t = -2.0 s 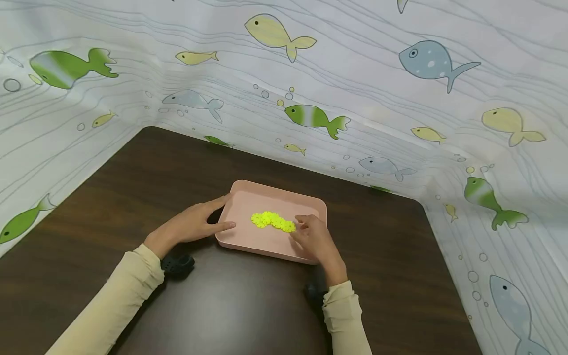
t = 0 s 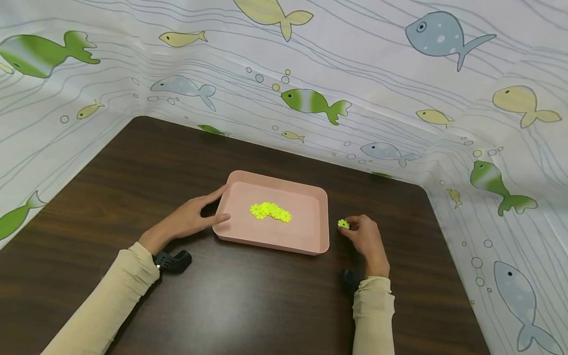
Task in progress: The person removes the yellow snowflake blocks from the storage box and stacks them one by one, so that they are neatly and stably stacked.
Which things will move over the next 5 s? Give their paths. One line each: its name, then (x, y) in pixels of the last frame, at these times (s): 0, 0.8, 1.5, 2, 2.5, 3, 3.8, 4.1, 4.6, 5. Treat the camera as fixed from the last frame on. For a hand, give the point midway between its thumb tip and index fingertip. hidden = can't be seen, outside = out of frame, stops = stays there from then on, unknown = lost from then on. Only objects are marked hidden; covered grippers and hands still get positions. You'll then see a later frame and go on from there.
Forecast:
yellow snowflake block: (286, 217) (285, 217) (294, 210) (348, 221) (344, 222) (344, 223) (343, 226) (343, 226) (343, 226) hidden
yellow snowflake block: hidden hidden hidden hidden hidden hidden (279, 215) (279, 213) (340, 206) (346, 223)
right hand: (339, 226) (277, 220) (287, 213) (345, 221) (339, 224) (341, 221) (272, 219) (273, 217) (331, 209) (343, 226)

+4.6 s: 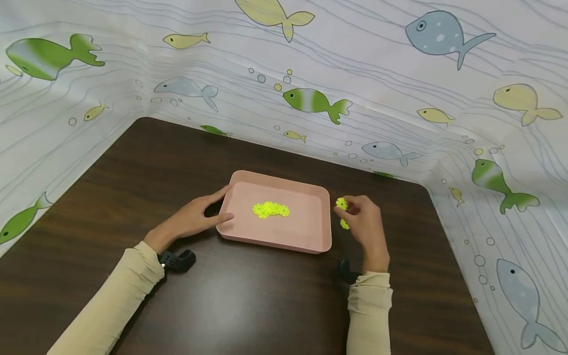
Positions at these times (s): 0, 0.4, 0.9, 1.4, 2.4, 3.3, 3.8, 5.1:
yellow snowflake block: (342, 204) (348, 222) (346, 220) (345, 221) (345, 223) (345, 223) hidden hidden
yellow snowflake block: (284, 210) (284, 210) (284, 210) (284, 210) (283, 210) (350, 211) (347, 218) (345, 223)
right hand: (333, 207) (346, 224) (341, 222) (342, 222) (275, 216) (346, 213) (343, 221) (270, 210)

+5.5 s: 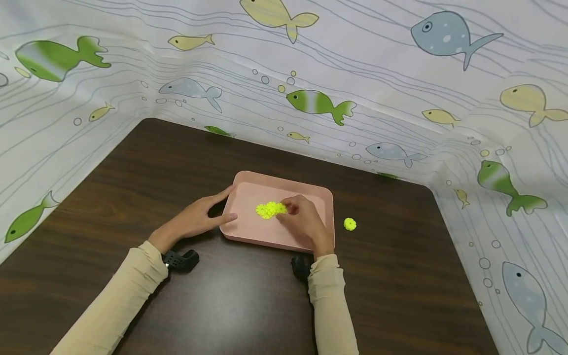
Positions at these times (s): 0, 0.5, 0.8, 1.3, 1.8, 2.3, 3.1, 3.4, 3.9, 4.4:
yellow snowflake block: (281, 208) (313, 201) (341, 205) (353, 218) (352, 221) stops
right hand: (274, 211) (307, 203) (335, 207) (351, 219) (348, 222) (348, 216) (281, 199) (270, 211) (264, 211) (266, 209)

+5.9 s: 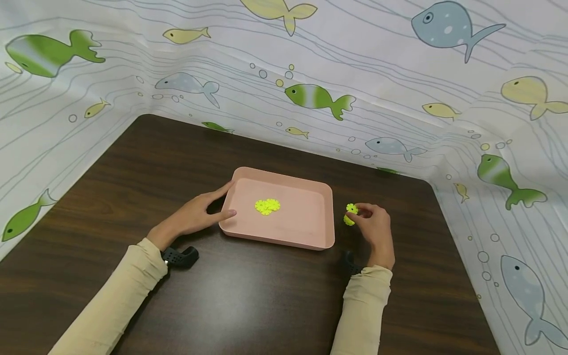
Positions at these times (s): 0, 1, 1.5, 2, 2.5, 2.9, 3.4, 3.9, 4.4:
yellow snowflake block: (274, 204) (274, 204) (274, 204) (274, 204) (274, 204) (274, 204) (273, 204) (277, 202) (317, 196)
right hand: (348, 210) (349, 219) (349, 219) (338, 203) (274, 199) (265, 208) (266, 209) (271, 204) (311, 197)

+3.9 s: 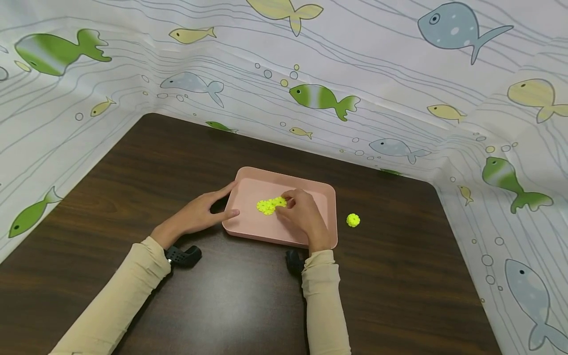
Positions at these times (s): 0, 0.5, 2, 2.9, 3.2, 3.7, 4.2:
yellow snowflake block: (280, 202) (321, 196) hidden (354, 217) stops
right hand: (274, 204) (314, 197) unknown

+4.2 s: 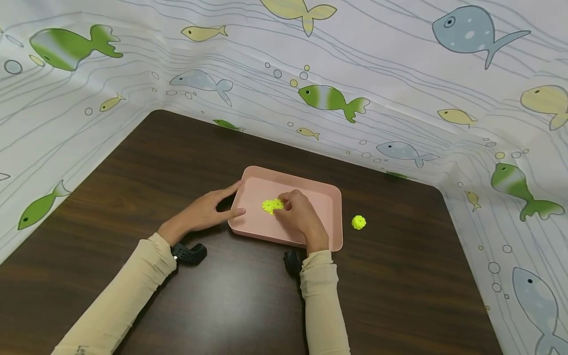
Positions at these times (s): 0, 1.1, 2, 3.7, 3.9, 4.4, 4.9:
yellow snowflake block: (278, 204) (321, 197) (364, 213) (361, 219) stops
right hand: (270, 208) (316, 198) (362, 215) (360, 219) (360, 211) (299, 189) (260, 208)

